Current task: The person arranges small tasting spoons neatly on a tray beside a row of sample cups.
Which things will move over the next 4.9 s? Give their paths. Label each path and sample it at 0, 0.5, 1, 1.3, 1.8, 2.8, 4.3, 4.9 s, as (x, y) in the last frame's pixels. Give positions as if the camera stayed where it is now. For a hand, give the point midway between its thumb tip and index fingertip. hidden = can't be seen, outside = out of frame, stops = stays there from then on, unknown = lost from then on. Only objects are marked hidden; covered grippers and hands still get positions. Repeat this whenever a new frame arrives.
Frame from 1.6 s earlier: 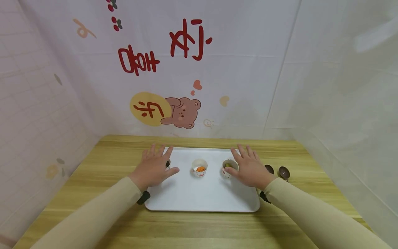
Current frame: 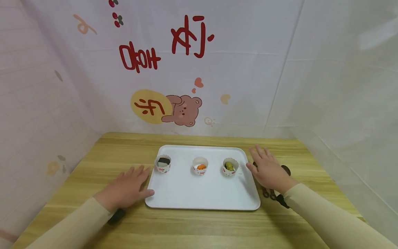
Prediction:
brown plastic spoon: (287, 170) (287, 170) (287, 170) (287, 170) (287, 170) (286, 180) (282, 179) (281, 179)
left hand: (152, 182) (152, 189) stops
right hand: (250, 157) (258, 159) (273, 166) (283, 173) (291, 187) (291, 193) stops

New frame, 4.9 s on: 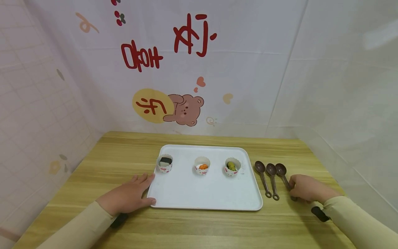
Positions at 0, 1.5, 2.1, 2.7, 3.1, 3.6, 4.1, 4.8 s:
brown plastic spoon: (285, 179) (285, 176) (274, 161) (253, 157) (243, 158) (233, 158) (222, 160) (203, 162)
right hand: (293, 194) (295, 192) (279, 178) (258, 177) (247, 177) (238, 178) (226, 179) (207, 182)

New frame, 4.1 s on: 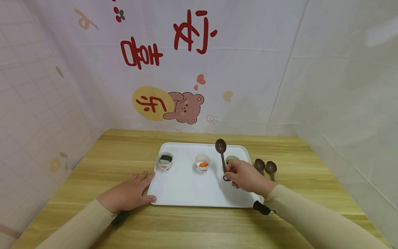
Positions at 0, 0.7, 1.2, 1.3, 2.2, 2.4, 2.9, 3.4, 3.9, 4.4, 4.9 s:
brown plastic spoon: (223, 158) (204, 160) (194, 163) (192, 163) (184, 167) (183, 167) (182, 171) stops
right hand: (227, 177) (207, 180) (197, 183) (195, 183) (186, 187) (186, 187) (185, 188) (184, 189) (185, 190) (185, 189) (188, 177)

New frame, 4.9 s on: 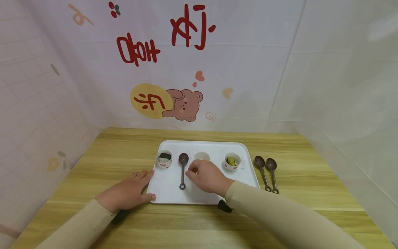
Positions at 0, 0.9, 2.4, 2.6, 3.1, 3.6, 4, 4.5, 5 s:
right hand: (187, 175) (200, 160) (221, 158) (224, 158) (232, 156) (245, 155) (254, 157) (266, 164) (273, 173)

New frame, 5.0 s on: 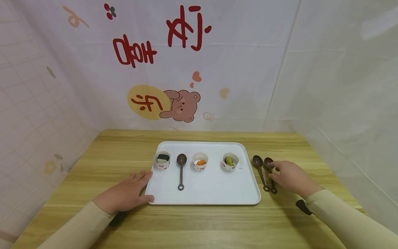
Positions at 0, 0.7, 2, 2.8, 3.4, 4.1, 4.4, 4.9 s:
brown plastic spoon: (271, 173) (271, 173) (271, 173) (271, 172) (272, 172) (273, 171) (272, 167) (269, 163)
right hand: (271, 173) (274, 183) (276, 190) (277, 188) (278, 188) (278, 186) (277, 182) (274, 180)

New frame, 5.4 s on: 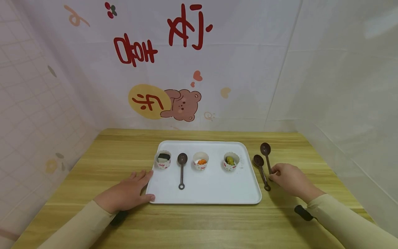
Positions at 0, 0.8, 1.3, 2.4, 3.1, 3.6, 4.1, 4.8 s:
brown plastic spoon: (268, 161) (260, 158) (254, 157) (235, 162) (227, 165) (222, 166) (219, 169) (217, 170)
right hand: (272, 177) (263, 176) (257, 175) (239, 183) (230, 184) (226, 186) (222, 188) (220, 190)

